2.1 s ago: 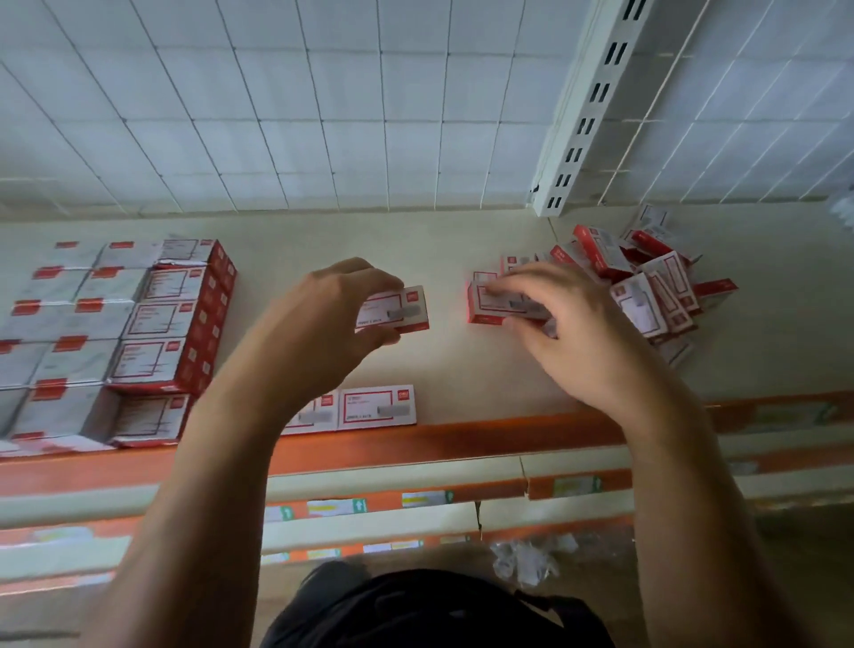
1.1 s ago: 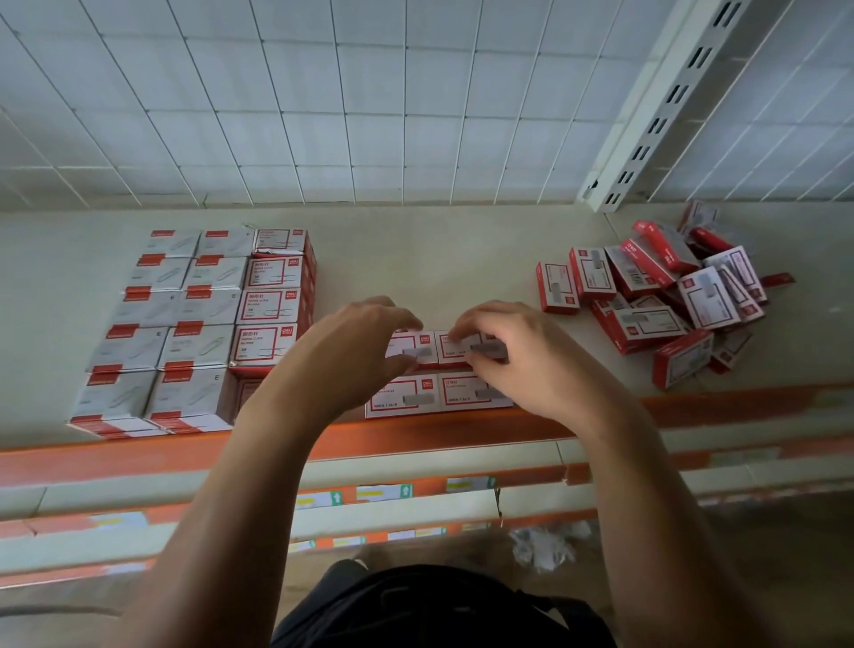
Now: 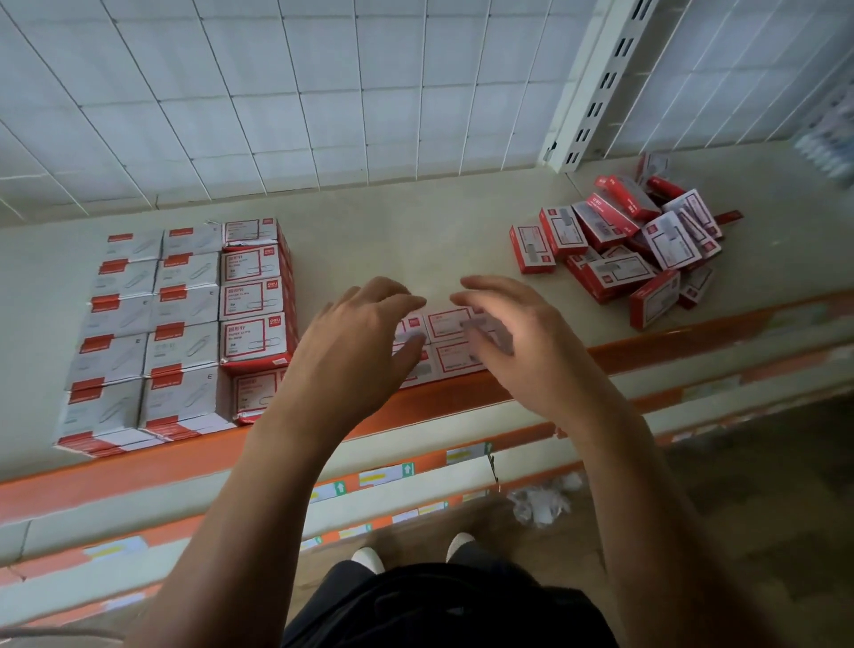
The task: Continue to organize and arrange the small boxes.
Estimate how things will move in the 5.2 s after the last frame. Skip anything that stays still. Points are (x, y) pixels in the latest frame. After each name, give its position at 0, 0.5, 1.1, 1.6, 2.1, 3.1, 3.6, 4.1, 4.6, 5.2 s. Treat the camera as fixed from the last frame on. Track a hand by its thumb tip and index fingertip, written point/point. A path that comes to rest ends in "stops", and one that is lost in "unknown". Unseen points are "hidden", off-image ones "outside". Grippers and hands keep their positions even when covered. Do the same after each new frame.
small red and white staple box: (621, 273) (621, 273) (637, 263) (633, 259) (585, 227) (379, 354) (389, 352) stops
small red and white staple box: (628, 196) (628, 196) (628, 196) (631, 196) (618, 201) (430, 319) (437, 305) (441, 281) (443, 268) (435, 268)
left hand: (425, 331)/(426, 294) (544, 325)/(544, 294) (632, 281)/(624, 247) (643, 272)/(638, 237) (597, 238)/(591, 202) (381, 367)/(385, 317) (401, 310)/(405, 292) (426, 302)/(424, 250) (434, 272)/(418, 226) (424, 289)/(420, 247)
right hand: (470, 326)/(458, 291) (593, 330)/(591, 295) (708, 252)/(708, 218) (671, 207)/(674, 179) (626, 198)/(626, 176) (425, 337)/(404, 276) (437, 309)/(418, 277) (454, 283)/(437, 249) (455, 267)/(446, 209) (448, 287)/(430, 249)

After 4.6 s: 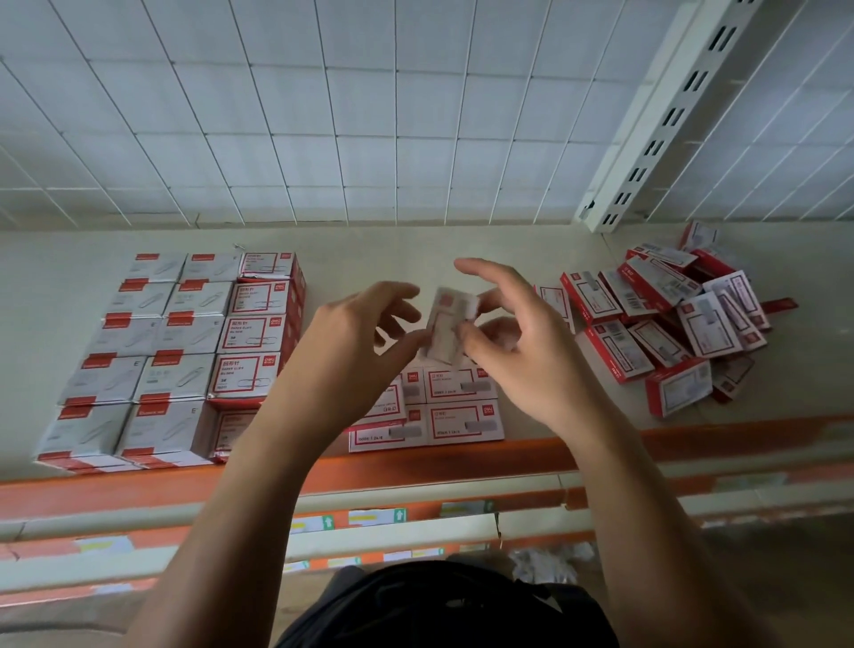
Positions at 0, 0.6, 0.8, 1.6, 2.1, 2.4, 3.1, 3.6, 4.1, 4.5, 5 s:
small red and white staple box: (382, 404) (382, 404) (382, 404) (375, 398) (379, 387) (389, 379) (411, 368) (412, 332) (391, 342) (394, 345) (400, 352)
small red and white staple box: (448, 326) (441, 324) (442, 323) (444, 350) (440, 354) (440, 354) (440, 354) (440, 354) (440, 354) (452, 350) (452, 350)
left hand: (434, 333)/(426, 282) (425, 346)/(427, 302) (426, 336)/(422, 292) (408, 406)/(401, 357) (393, 405)/(390, 354) (404, 398)/(403, 351) (395, 383)/(404, 341) (433, 357)/(400, 325) (394, 356)/(401, 302) (394, 349)/(405, 304) (421, 360)/(417, 325)
right hand: (458, 329)/(456, 268) (451, 346)/(437, 305) (451, 343)/(431, 314) (453, 360)/(440, 345) (421, 365)/(416, 358) (413, 367)/(423, 350) (422, 391)/(414, 340) (426, 360)/(426, 311) (461, 336)/(448, 319) (445, 350)/(437, 325) (451, 361)/(449, 326)

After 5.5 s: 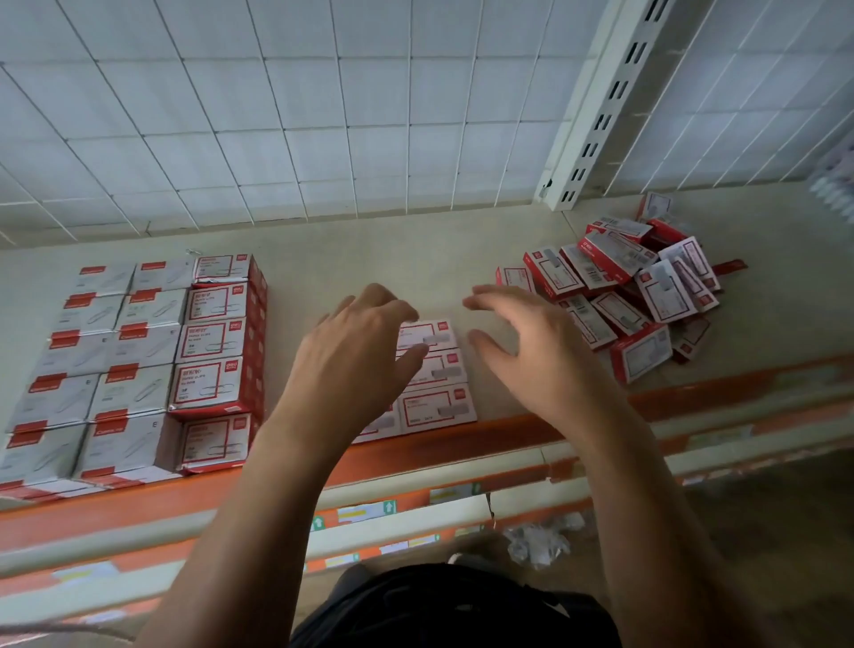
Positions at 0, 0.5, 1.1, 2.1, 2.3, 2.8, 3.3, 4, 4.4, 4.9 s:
small red and white staple box: (514, 281) (528, 292) (505, 286) (374, 347) (361, 362) (368, 373) (368, 373) (368, 373) (364, 364) (364, 363)
small red and white staple box: (552, 271) (552, 271) (556, 267) (441, 304) (408, 330) (408, 336) (414, 310) (407, 303) (406, 307) (398, 311)
left hand: (433, 340)/(421, 307) (534, 317)/(525, 270) (522, 304)/(506, 261) (407, 366)/(380, 308) (393, 383)/(361, 327) (380, 337)/(385, 314) (403, 340)/(398, 292) (371, 306)/(368, 271) (352, 326)/(370, 303) (353, 372)/(373, 322)
right hand: (470, 332)/(467, 294) (585, 303)/(587, 269) (552, 266)/(557, 234) (441, 325)/(420, 270) (407, 348)/(384, 287) (397, 352)/(391, 281) (417, 291)/(428, 272) (420, 305)/(404, 297) (429, 314)/(412, 317) (404, 338)/(391, 325)

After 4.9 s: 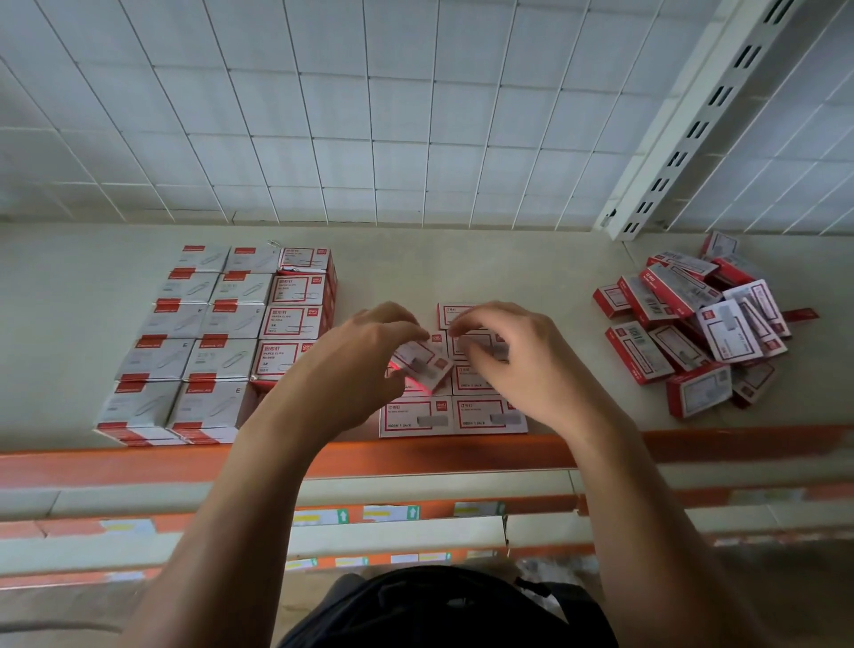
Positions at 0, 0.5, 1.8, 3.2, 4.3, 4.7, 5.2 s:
small red and white staple box: (420, 362) (416, 331) (430, 316) stops
small red and white staple box: (729, 331) (729, 331) (729, 331) (729, 331) (729, 321) (673, 319) (456, 337)
small red and white staple box: (763, 327) (763, 327) (763, 327) (763, 327) (762, 330) (746, 312) (514, 317)
left hand: (412, 368)/(435, 324) (408, 344)/(407, 295) (439, 333)/(438, 300) (597, 374)/(597, 341) (760, 355)/(749, 287) (704, 346)/(691, 277) (487, 358)/(469, 290)
right hand: (463, 342)/(452, 329) (433, 352)/(424, 323) (459, 331)/(465, 296) (635, 355)/(651, 319) (747, 361)/(742, 292) (731, 342)/(735, 275) (502, 348)/(511, 285)

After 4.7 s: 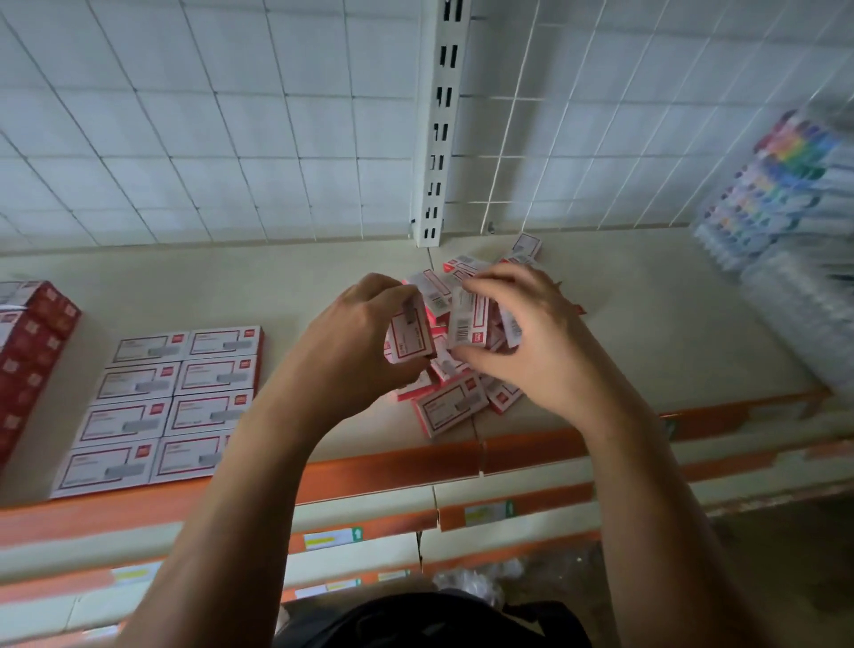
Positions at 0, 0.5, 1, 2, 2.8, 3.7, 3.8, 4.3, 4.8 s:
small red and white staple box: (408, 330) (159, 371) (115, 391) hidden (120, 397) (125, 393) (124, 396) (128, 379) (138, 361)
small red and white staple box: (470, 318) (217, 344) (165, 365) (174, 337) (164, 314) (187, 313) (178, 313) stops
left hand: (430, 357)/(420, 284) (179, 394)/(170, 318) (127, 409)/(136, 327) (168, 370)/(161, 317) (146, 339)/(144, 280) (122, 366)/(153, 338) (122, 369)/(147, 335) (159, 387)/(141, 340) (141, 376)/(136, 309)
right hand: (459, 350)/(466, 279) (195, 380)/(218, 308) (151, 399)/(179, 331) (202, 343)/(208, 318) (203, 332)/(181, 304) (229, 324)/(207, 308) (217, 329)/(195, 314) (219, 348)/(196, 330) (161, 378)/(161, 354)

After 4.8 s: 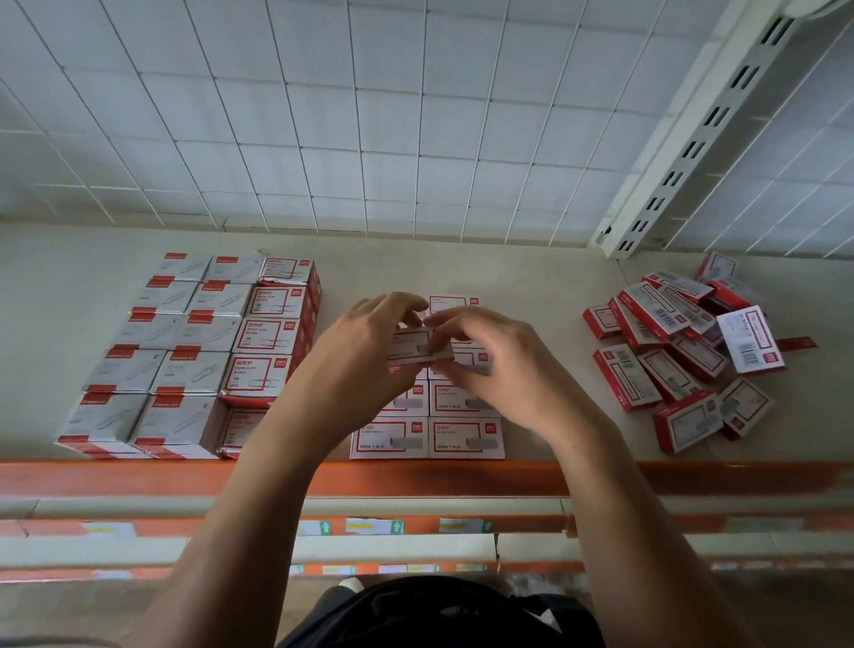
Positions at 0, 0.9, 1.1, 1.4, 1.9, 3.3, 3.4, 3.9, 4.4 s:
small red and white staple box: (418, 345) (403, 303) stops
small red and white staple box: (626, 375) (626, 375) (626, 375) (626, 375) (626, 375) (626, 375) (626, 375) (619, 364) (577, 377)
small red and white staple box: (689, 422) (689, 422) (689, 422) (689, 422) (689, 422) (689, 422) (689, 422) (701, 424) (666, 393)
left hand: (426, 359)/(426, 298) (399, 318)/(398, 286) (419, 325)/(417, 292) (421, 325)/(420, 299) (423, 346)/(425, 318) (607, 412)/(605, 361) (636, 412)/(629, 355) (634, 396)/(615, 336) (592, 411)/(567, 351)
right hand: (436, 362)/(434, 341) (426, 308)/(427, 288) (448, 316)/(453, 290) (448, 322)/(450, 302) (446, 340)/(446, 309) (637, 394)/(644, 366) (682, 397)/(683, 372) (694, 431)/(688, 374) (651, 394)/(643, 363)

